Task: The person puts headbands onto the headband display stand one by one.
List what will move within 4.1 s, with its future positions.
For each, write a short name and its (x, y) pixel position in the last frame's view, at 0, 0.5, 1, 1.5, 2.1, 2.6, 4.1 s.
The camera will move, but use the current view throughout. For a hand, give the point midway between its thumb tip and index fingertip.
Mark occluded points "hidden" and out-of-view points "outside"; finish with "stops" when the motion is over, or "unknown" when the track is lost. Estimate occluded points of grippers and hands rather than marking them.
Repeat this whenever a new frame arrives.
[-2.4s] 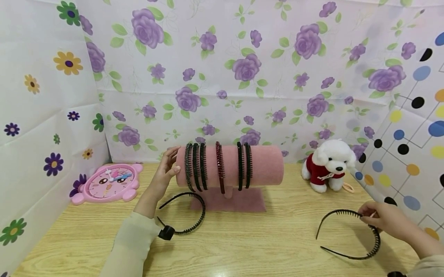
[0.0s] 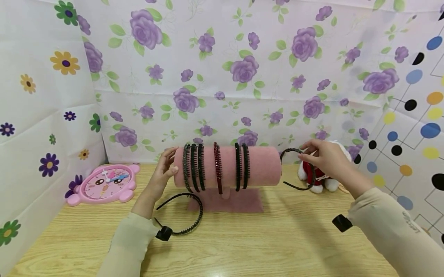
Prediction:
dark toothed headband with grey beads: (310, 163) (296, 160) (288, 161) (281, 164) (276, 166) (272, 165) (266, 165)
right hand: (294, 153) (281, 148) (273, 149) (269, 153) (264, 153) (263, 151) (260, 163)

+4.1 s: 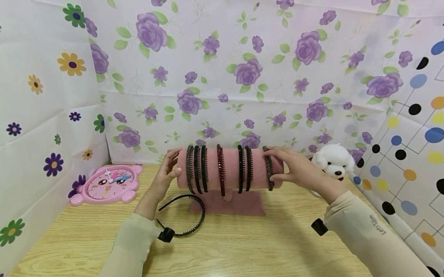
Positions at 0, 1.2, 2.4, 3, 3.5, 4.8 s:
dark toothed headband with grey beads: (269, 167) (262, 167) stops
right hand: (263, 165) (257, 161) (253, 161) (258, 161) (256, 172) (203, 209)

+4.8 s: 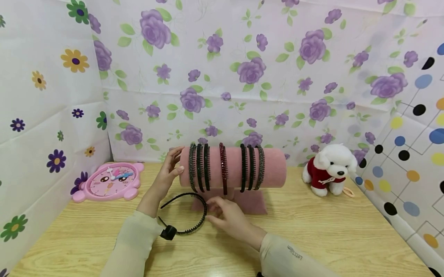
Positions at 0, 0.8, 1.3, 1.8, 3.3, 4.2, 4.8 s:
black toothed headband: (205, 212) (204, 211) (204, 212) (206, 222) (255, 231) (293, 220) (306, 209)
right hand: (205, 208) (201, 206) (200, 205) (203, 210) (246, 214) (282, 204) (295, 197)

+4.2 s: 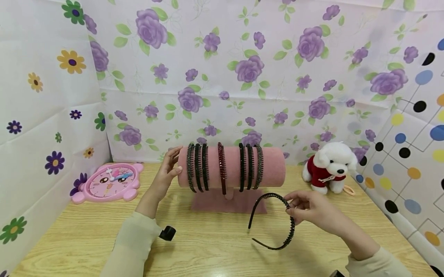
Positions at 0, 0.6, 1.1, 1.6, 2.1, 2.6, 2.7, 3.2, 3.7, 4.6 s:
black toothed headband: (292, 219) (305, 208) (309, 192) (305, 172) (300, 164) (292, 162) (291, 163) (285, 166) stops
right hand: (281, 203) (294, 196) (300, 181) (298, 164) (291, 156) (284, 153) (282, 154) (279, 157) (276, 159) (274, 164)

